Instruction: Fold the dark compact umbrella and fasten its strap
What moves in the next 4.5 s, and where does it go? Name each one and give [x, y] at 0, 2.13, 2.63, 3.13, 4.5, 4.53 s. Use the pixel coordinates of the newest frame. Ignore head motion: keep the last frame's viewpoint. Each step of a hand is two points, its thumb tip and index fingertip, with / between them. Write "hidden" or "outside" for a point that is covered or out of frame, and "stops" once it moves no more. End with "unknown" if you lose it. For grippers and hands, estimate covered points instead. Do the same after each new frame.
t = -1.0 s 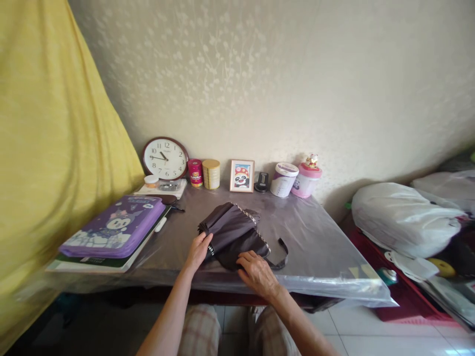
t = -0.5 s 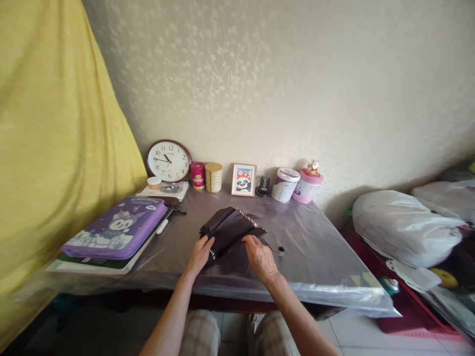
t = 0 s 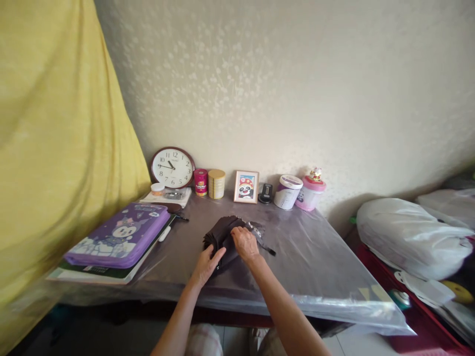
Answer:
dark compact umbrella: [226, 237] [247, 241] [254, 243] [258, 246] [258, 256] [257, 256]
left hand: [223, 249]/[224, 248] [247, 272]/[244, 273] [255, 274]/[252, 277] [263, 276]/[259, 280] [259, 255]/[264, 265] [257, 254]/[265, 266]
right hand: [234, 233]/[232, 235] [255, 226]/[255, 224] [262, 228]/[265, 224] [265, 228]/[263, 228] [267, 229]/[261, 228] [265, 229]/[259, 229]

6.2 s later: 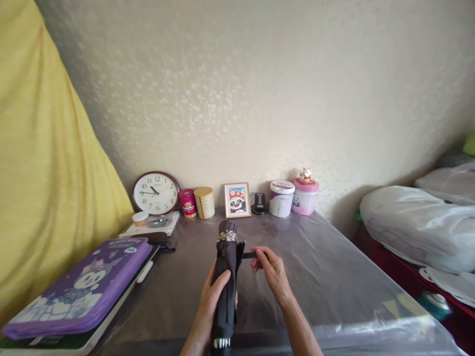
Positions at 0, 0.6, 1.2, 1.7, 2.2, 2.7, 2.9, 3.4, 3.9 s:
dark compact umbrella: [226, 282] [232, 285] [232, 286] [236, 285] [234, 284] [244, 283] [251, 288] [263, 287] [263, 283]
left hand: [231, 270]/[230, 261] [242, 280]/[233, 260] [237, 275]/[232, 262] [242, 287]/[230, 260] [240, 289]/[227, 262] [251, 296]/[237, 265] [258, 305]/[258, 297] [269, 315]/[263, 301] [260, 308]/[252, 285]
right hand: [260, 250]/[252, 251] [246, 273]/[242, 261] [260, 258]/[256, 267] [241, 270]/[236, 271] [238, 266]/[243, 263] [244, 255]/[247, 254] [260, 248]/[251, 254] [276, 244]/[269, 248] [288, 241]/[275, 242]

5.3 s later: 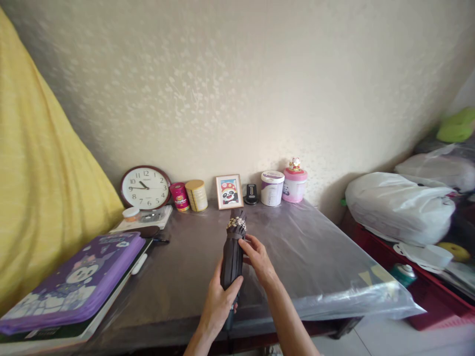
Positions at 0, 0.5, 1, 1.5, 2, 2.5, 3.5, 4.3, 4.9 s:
dark compact umbrella: [232, 261] [232, 261] [232, 260] [231, 258] [227, 255] [241, 265] [242, 256] [233, 259] [246, 249]
left hand: [242, 275]/[228, 257] [241, 275]/[221, 254] [239, 277]/[222, 256] [236, 275]/[222, 256] [234, 269]/[233, 266] [242, 283]/[235, 266] [215, 261]/[211, 260] [221, 234]/[214, 229] [227, 206]/[219, 214]
right hand: [242, 239]/[240, 236] [243, 239]/[244, 235] [243, 239]/[248, 240] [245, 238]/[247, 245] [250, 236]/[249, 242] [254, 233]/[248, 233] [287, 229]/[284, 228] [284, 232]/[282, 231] [288, 233]/[287, 231]

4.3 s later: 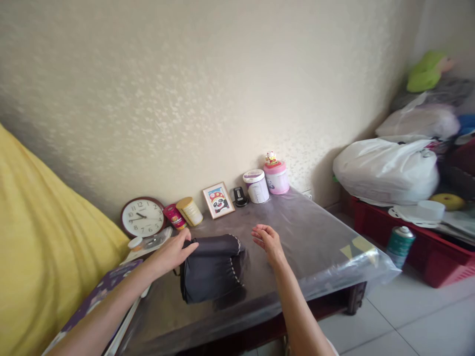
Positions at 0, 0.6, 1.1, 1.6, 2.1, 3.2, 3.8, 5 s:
dark compact umbrella: [212, 265] [221, 253] [217, 236] [217, 227] [226, 234] [202, 234] [212, 236] [230, 249]
left hand: [196, 246]/[190, 243] [194, 221]/[191, 229] [181, 231]/[179, 236] [192, 247]/[186, 253] [201, 259]/[197, 269] [194, 275]/[191, 280] [184, 269]/[181, 281] [232, 294]/[225, 303]
right hand: [257, 229]/[258, 228] [261, 228]/[262, 226] [266, 226]/[268, 224] [257, 230]/[258, 229] [246, 236]/[245, 230] [211, 277]/[201, 250] [251, 230]/[250, 229] unknown

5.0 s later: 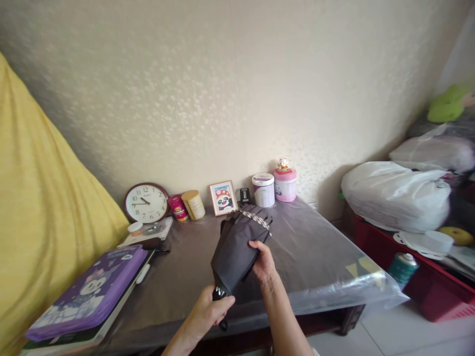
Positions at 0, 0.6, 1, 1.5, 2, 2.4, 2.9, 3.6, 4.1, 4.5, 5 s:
dark compact umbrella: [237, 249] [239, 250] [246, 247] [240, 263] [234, 267] [235, 268] [234, 265] [225, 264] [221, 262] [214, 262] [214, 263]
left hand: [236, 295]/[227, 303] [228, 288]/[218, 256] [228, 278]/[225, 278] [218, 278]/[212, 287] [210, 282]/[206, 288] [221, 292]/[216, 263] [209, 275]/[217, 257] [200, 260]/[207, 276] [196, 257]/[201, 268] [192, 258]/[193, 271] [191, 258]/[197, 268]

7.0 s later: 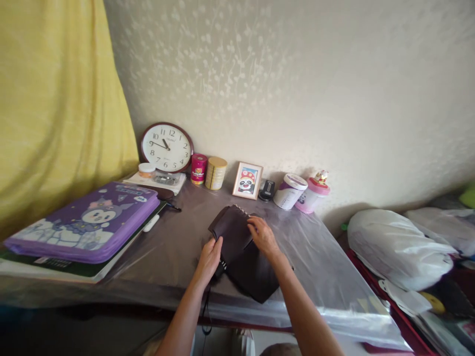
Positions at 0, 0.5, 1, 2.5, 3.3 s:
left hand: [224, 238]/[228, 243] [220, 237]/[224, 243] [218, 236]/[220, 246] [231, 246]/[228, 242] [221, 238]/[218, 252]
right hand: [249, 227]/[245, 224] [275, 299]/[264, 282] [278, 281]/[269, 279] [228, 220]/[225, 221] [260, 258]/[253, 251]

